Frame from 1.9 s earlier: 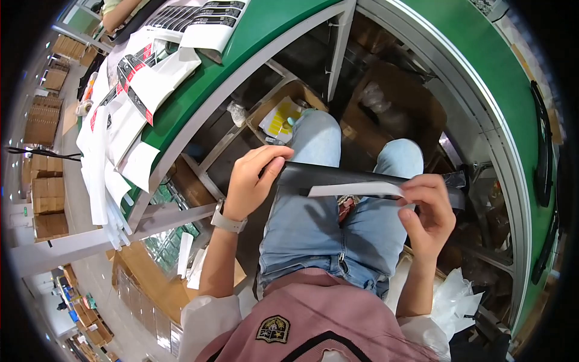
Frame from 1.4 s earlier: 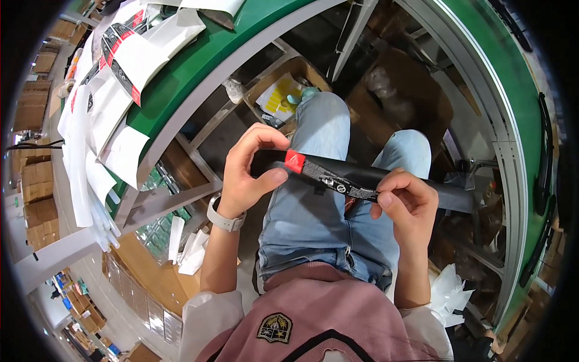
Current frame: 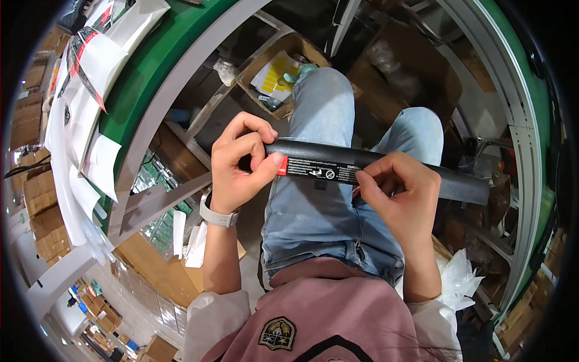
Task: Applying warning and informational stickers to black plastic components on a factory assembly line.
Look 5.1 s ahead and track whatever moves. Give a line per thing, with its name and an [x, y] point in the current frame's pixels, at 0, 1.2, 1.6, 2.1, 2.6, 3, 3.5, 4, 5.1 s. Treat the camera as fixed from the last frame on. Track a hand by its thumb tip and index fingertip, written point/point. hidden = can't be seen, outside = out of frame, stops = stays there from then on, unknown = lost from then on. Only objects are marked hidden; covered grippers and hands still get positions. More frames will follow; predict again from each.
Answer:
black plastic panel with circuit board: [366, 167] [419, 177] hidden hidden hidden hidden hidden hidden hidden
black plastic panel with circuit board: hidden hidden hidden hidden hidden [556, 188] [363, 208] [334, 207] [334, 207]
black and red warning sticker: [317, 170] [322, 113] hidden hidden hidden hidden hidden hidden hidden
white sheet of warning stickers: [95, 62] [95, 62] [95, 62] [95, 62] [95, 62] [95, 62] [95, 62] [95, 62] [146, 69]
left hand: [278, 157]/[251, 166] [220, 108]/[218, 123] [240, 117]/[244, 134] [263, 131]/[265, 146] [274, 128]/[275, 144] [308, 125]/[306, 139] [283, 165]/[290, 149] [125, 169]/[109, 150] [140, 117]/[131, 84]
right hand: [363, 174]/[371, 178] [486, 205]/[490, 191] [558, 166]/[558, 164] unknown

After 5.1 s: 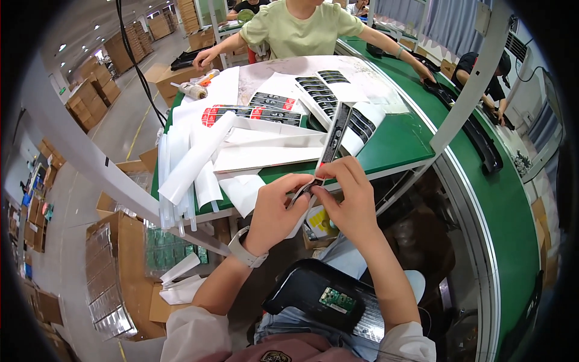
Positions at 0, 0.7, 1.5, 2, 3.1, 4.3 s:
black plastic panel with circuit board: [339, 303] [339, 303] [339, 303] [339, 303] [382, 289] [363, 287]
black and red warning sticker: [335, 138] [327, 144] [302, 153] [328, 174] [415, 288] [343, 277]
white sheet of warning stickers: [317, 176] [311, 183] [303, 193] [308, 138] [275, 128] [275, 128]
right hand: [319, 189]/[322, 180] [319, 190]/[326, 180] [318, 185]/[320, 170] [345, 189]/[351, 185] [418, 311]/[438, 294] [366, 284]/[371, 287]

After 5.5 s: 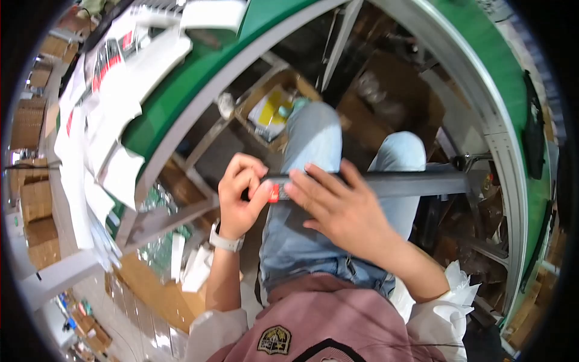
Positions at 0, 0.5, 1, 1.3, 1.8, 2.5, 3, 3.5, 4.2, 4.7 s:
black plastic panel with circuit board: [362, 185] [417, 215] hidden hidden hidden hidden hidden hidden hidden hidden
black plastic panel with circuit board: [534, 127] [534, 127] [534, 127] [534, 127] [524, 109] [406, 160] [348, 212] [346, 224] stops
black and red warning sticker: [294, 192] [325, 139] hidden hidden hidden hidden hidden hidden hidden hidden
black and red warning sticker: hidden hidden hidden hidden hidden hidden hidden [106, 37] [363, 61] [390, 63]
white sheet of warning stickers: [110, 81] [110, 81] [110, 81] [110, 81] [110, 81] [110, 81] [110, 81] [109, 61] [301, 74] [146, 77]
left hand: [270, 186]/[249, 196] [226, 164]/[224, 171] [275, 171]/[278, 179] [305, 183]/[315, 192] unknown
right hand: [325, 210]/[309, 180] [476, 210]/[477, 196] [521, 89]/[520, 89] [514, 68]/[519, 74] [527, 149]/[526, 151] [508, 234]/[510, 225] [437, 166]/[439, 154] [396, 151]/[398, 145] [401, 78]/[423, 35] [452, 110]/[460, 107]

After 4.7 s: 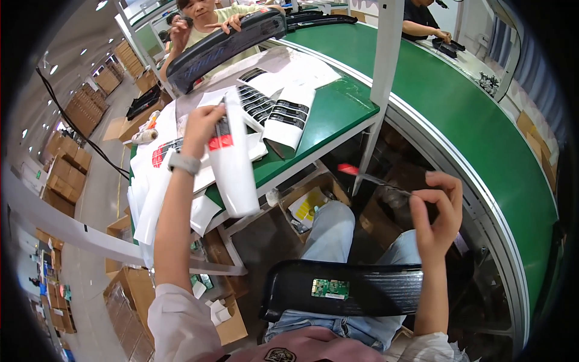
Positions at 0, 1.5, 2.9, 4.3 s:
black plastic panel with circuit board: [344, 290] [352, 274] [352, 281] [365, 275]
black and red warning sticker: [373, 179] [328, 271] [322, 278] [318, 247]
left hand: [225, 108]/[225, 116] [298, 271]/[303, 265] [301, 270]/[279, 272] [267, 226]/[267, 222]
right hand: [411, 203]/[417, 199] [362, 278]/[362, 275] [353, 279]/[357, 278] [457, 291]/[457, 279]

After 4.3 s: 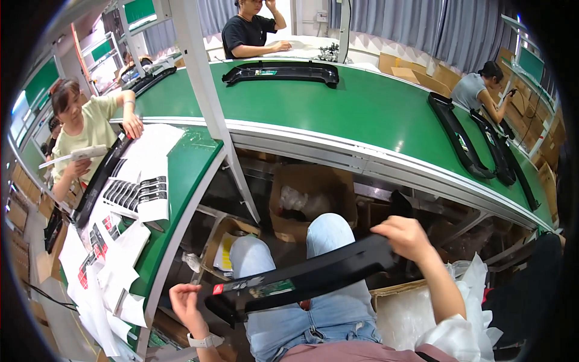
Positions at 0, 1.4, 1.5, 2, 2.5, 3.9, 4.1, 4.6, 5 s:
black plastic panel with circuit board: [299, 281] [350, 99] [350, 99] [350, 99] [350, 99] hidden hidden hidden hidden
black plastic panel with circuit board: [460, 138] [440, 147] [432, 164] [371, 230] [283, 307] [302, 297] stops
black and red warning sticker: hidden hidden hidden hidden [93, 248] [196, 259] [209, 271] [210, 270] [250, 181]
white sheet of warning stickers: [113, 249] [113, 249] [113, 249] [113, 249] [113, 249] [186, 264] [203, 281] [215, 283] [111, 279]
left hand: [191, 293]/[189, 290] [306, 244]/[308, 232] [355, 224]/[355, 212] [274, 267]/[284, 243] [237, 314]/[230, 309] [205, 274]/[177, 244] [218, 281]/[193, 248] [215, 284]/[197, 257] [111, 269]/[109, 257]
right hand: [391, 235]/[381, 227] [437, 189]/[442, 175] [419, 212]/[426, 198] [386, 276]/[387, 253] [205, 275]/[188, 261] [218, 272]/[201, 254] [224, 277]/[215, 265] [230, 263]/[226, 266] [275, 167]/[272, 173]

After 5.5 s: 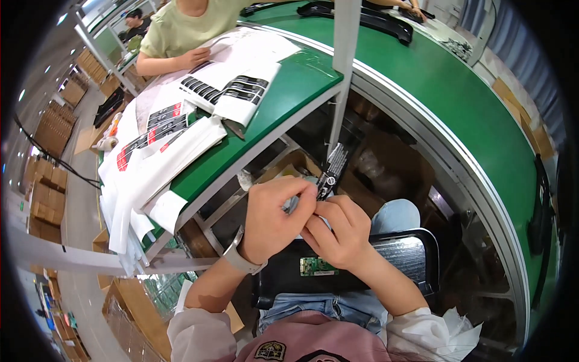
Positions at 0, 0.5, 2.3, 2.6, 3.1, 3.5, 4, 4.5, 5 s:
black plastic panel with circuit board: [344, 267] [344, 267] [339, 263] [339, 264] [336, 265] [338, 266] [336, 265] [346, 263] [500, 160]
black and red warning sticker: [330, 174] [336, 225] [304, 255] [303, 255] [301, 256] [301, 256] [302, 256] [304, 250] hidden
left hand: [313, 194]/[311, 192] [322, 225]/[318, 223] [281, 249]/[271, 253] [281, 251]/[270, 255] [281, 254]/[256, 258] [280, 253]/[257, 258] [279, 251]/[258, 258] [272, 239]/[255, 246] [251, 215]/[255, 224]
right hand: [307, 219]/[311, 217] [369, 213]/[375, 209] [339, 262]/[345, 266] [337, 263]/[344, 266] [336, 263]/[344, 267] [335, 263]/[342, 266] [329, 261]/[343, 254] [420, 269]/[417, 249] [509, 212]/[513, 203]

